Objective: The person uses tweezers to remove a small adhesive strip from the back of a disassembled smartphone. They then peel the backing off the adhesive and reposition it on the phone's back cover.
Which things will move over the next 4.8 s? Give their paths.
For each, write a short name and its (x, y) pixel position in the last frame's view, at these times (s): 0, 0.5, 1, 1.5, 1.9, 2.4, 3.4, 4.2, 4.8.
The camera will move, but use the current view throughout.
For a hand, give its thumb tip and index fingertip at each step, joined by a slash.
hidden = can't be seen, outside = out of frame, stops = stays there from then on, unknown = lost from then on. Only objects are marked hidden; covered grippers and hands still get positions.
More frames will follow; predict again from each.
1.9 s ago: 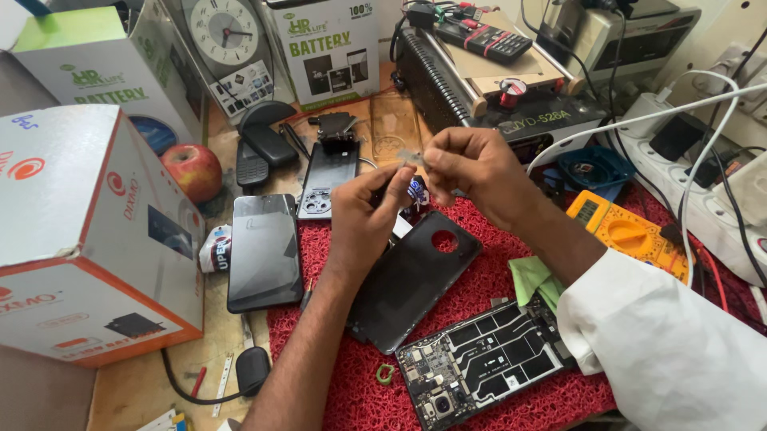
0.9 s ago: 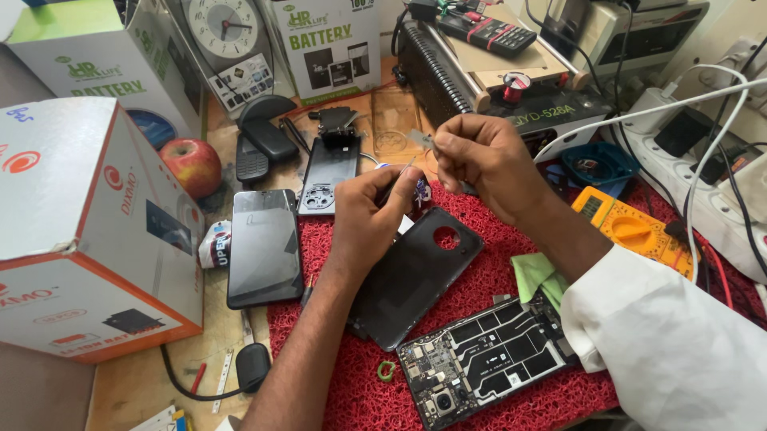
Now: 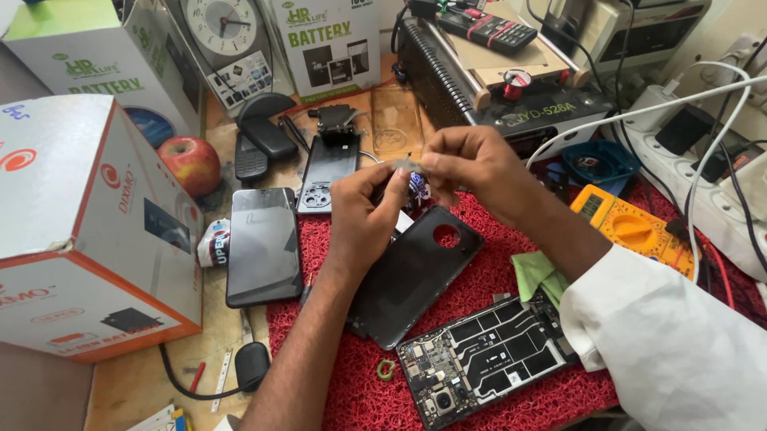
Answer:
metal tweezers: (397, 171) (399, 171) (399, 171) (392, 166) (392, 166) (397, 167) (402, 166) (387, 150) (422, 160)
small silvery adhesive strip: (407, 165) (425, 133) (428, 128) (425, 146) (425, 152) (425, 154) (426, 153) (451, 196) (451, 196)
left hand: (404, 171)/(409, 173) (400, 172)/(412, 167) (401, 173)/(402, 162) (390, 173)/(389, 160) (377, 181)/(390, 157) (380, 182)/(394, 157) (396, 180)/(388, 146) (384, 168)/(369, 131) (408, 165)/(399, 135)
right hand: (429, 158)/(431, 172) (445, 128)/(441, 141) (446, 126)/(444, 140) (444, 137)/(447, 148) (425, 159)/(428, 169) (427, 159)/(430, 170) (436, 141)/(437, 156) (439, 164)/(438, 161) (433, 186)/(426, 185)

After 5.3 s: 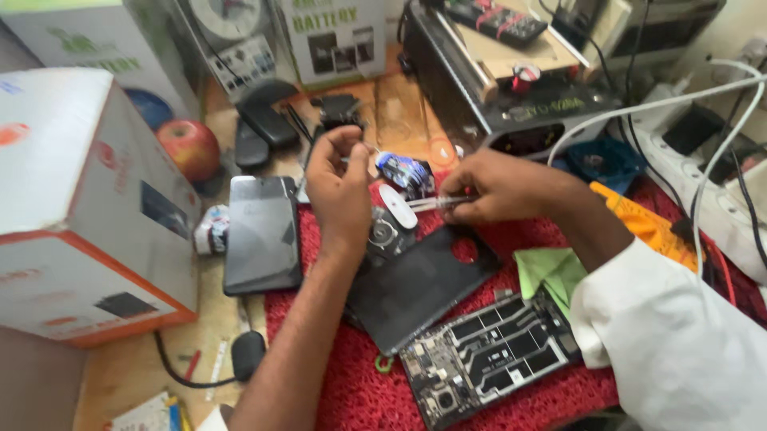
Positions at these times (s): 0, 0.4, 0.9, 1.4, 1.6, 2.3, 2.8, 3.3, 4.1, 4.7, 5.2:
black phone back cover: (422, 287) (422, 287) (367, 72) (318, 84) (292, 105) (290, 110) (292, 100) (306, 122) (303, 135) (303, 137) (312, 141)
metal tweezers: (439, 202) (449, 213) (483, 96) (445, 140) (438, 130) (436, 166) (431, 163) (428, 165) (435, 152) (417, 174) (419, 179)
left hand: (361, 145)/(358, 133) (368, 150)/(370, 142) (367, 139)/(414, 129) (371, 128)/(395, 121) (331, 125)/(375, 124) (356, 133)/(364, 126) (363, 133)/(380, 130) (358, 140)/(374, 135) (330, 138)/(365, 128) (325, 136)/(373, 125) (330, 137)/(377, 126)
right hand: (455, 221)/(455, 214) (460, 238)/(457, 231) (463, 115)/(460, 118) (429, 143)/(427, 140) (434, 141)/(430, 132) (428, 175)/(428, 161) (424, 170)/(413, 146) (419, 170)/(410, 145) (415, 157)/(407, 137) (409, 188)/(392, 170) (408, 190)/(396, 175)

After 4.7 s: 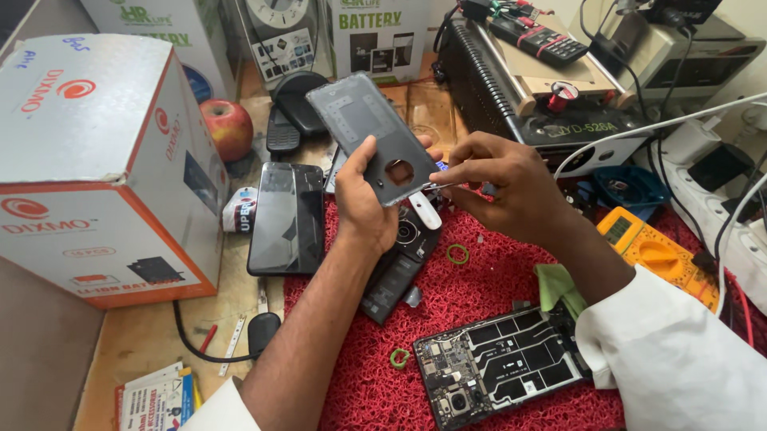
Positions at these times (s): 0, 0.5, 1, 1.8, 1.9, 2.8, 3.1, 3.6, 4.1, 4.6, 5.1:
metal tweezers: (453, 184) (455, 189) (455, 191) (443, 195) (440, 198) (437, 204) (432, 205) (430, 201) stops
left hand: (367, 138)/(412, 132) (371, 139)/(416, 134) (373, 140)/(424, 142) (334, 127)/(405, 132) (335, 130)/(407, 132) (339, 138)/(413, 138) (340, 139)/(413, 137) (337, 135)/(410, 135) (339, 135)/(408, 136) (333, 130)/(408, 129) (341, 133)/(416, 134)
right hand: (443, 196)/(430, 178) (442, 198)/(433, 183) (446, 201)/(436, 189) (438, 210)/(431, 193) (433, 211)/(427, 195) (430, 213)/(425, 200) (431, 213)/(427, 199) (433, 209)/(428, 197) (432, 210)/(428, 199) (420, 214)/(415, 197) (424, 215)/(417, 198)

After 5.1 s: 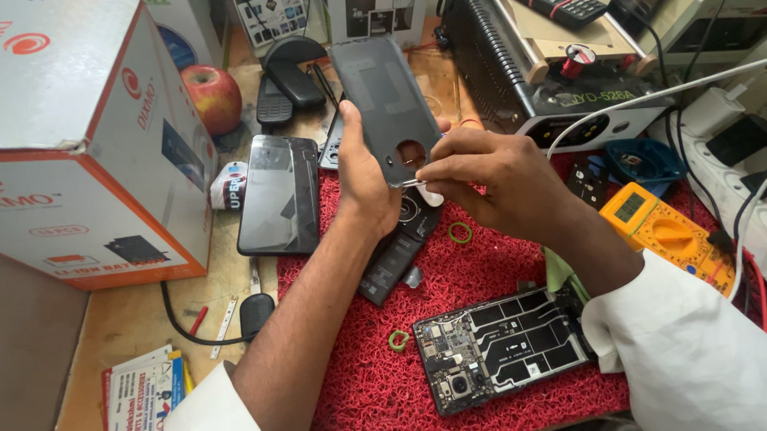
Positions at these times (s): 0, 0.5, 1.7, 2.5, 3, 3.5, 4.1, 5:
black phone back cover: (386, 109) (389, 111) (393, 114) (385, 111) (380, 108) (379, 107) (386, 96) (424, 124)
metal tweezers: (429, 181) (431, 184) (430, 186) (440, 187) (440, 185) (435, 179) (430, 191) (491, 137)
left hand: (338, 103)/(420, 104) (346, 103)/(422, 107) (348, 105)/(426, 111) (341, 103)/(420, 109) (333, 103)/(413, 102) (333, 101)/(411, 103) (340, 96)/(424, 98) (388, 119)/(412, 112)
right hand: (428, 192)/(421, 174) (431, 193)/(421, 178) (436, 193)/(424, 181) (437, 203)/(422, 183) (429, 193)/(423, 172) (437, 182)/(424, 168) (426, 202)/(429, 187) (461, 140)/(462, 113)

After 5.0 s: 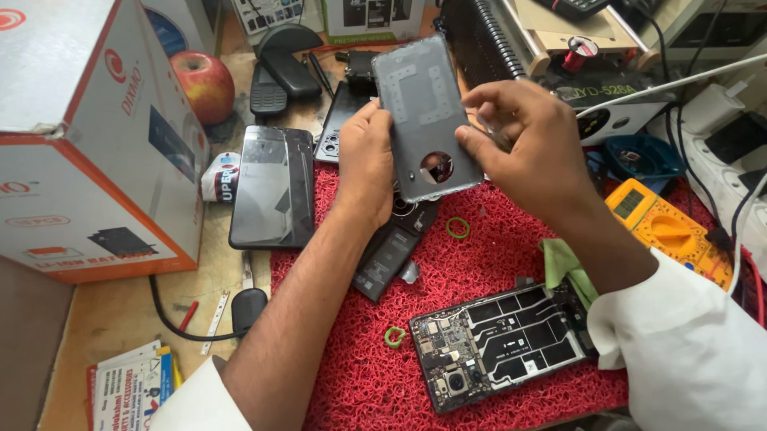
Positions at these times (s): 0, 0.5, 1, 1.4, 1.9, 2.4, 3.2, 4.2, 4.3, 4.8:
black phone back cover: (425, 117) (450, 110) (459, 87) (471, 95) (495, 129) (467, 144) (361, 99) (363, 92) stops
metal tweezers: (494, 132) (551, 99) (583, 75) (596, 67) (611, 58) (569, 77) (460, 136) (458, 130) stops
left hand: (388, 112)/(413, 105) (391, 103)/(400, 100) (386, 111)/(387, 102) (402, 119)/(417, 108) (477, 174)/(479, 173) (470, 164)/(492, 159) (373, 97)/(388, 94) (400, 108)/(400, 102) stops
right hand: (463, 135)/(465, 107) (502, 101)/(490, 81) (522, 73)/(538, 38) (528, 72)/(551, 31) (533, 70)/(549, 53) (519, 83)/(524, 60) (470, 146)/(463, 134) (463, 146)/(455, 129) stops

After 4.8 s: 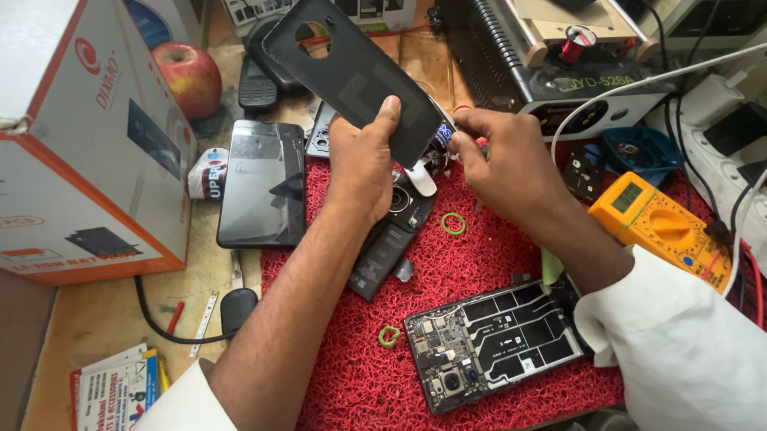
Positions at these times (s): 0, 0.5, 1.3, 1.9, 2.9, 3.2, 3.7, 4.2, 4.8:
black phone back cover: (354, 81) (351, 82) (349, 82) (353, 88) (372, 99) (377, 102) (379, 103) (380, 104) (387, 105)
metal tweezers: (448, 121) (447, 113) (448, 110) (453, 108) (456, 125) (462, 131) (466, 134) (463, 135) (469, 141)
left hand: (393, 101)/(393, 92) (388, 98)/(390, 89) (374, 89)/(380, 83) (375, 94)/(375, 84) (386, 105)/(387, 99) (391, 113)/(394, 107) (390, 110)/(386, 94) (391, 114)/(382, 94) (398, 121)/(391, 95)
right hand: (455, 137)/(445, 121) (456, 129)/(440, 120) (454, 127)/(455, 112) (468, 109)/(458, 101) (457, 131)/(458, 118) (456, 142)/(461, 127) (454, 144)/(458, 129) (452, 146)/(458, 129) (454, 152)/(459, 137)

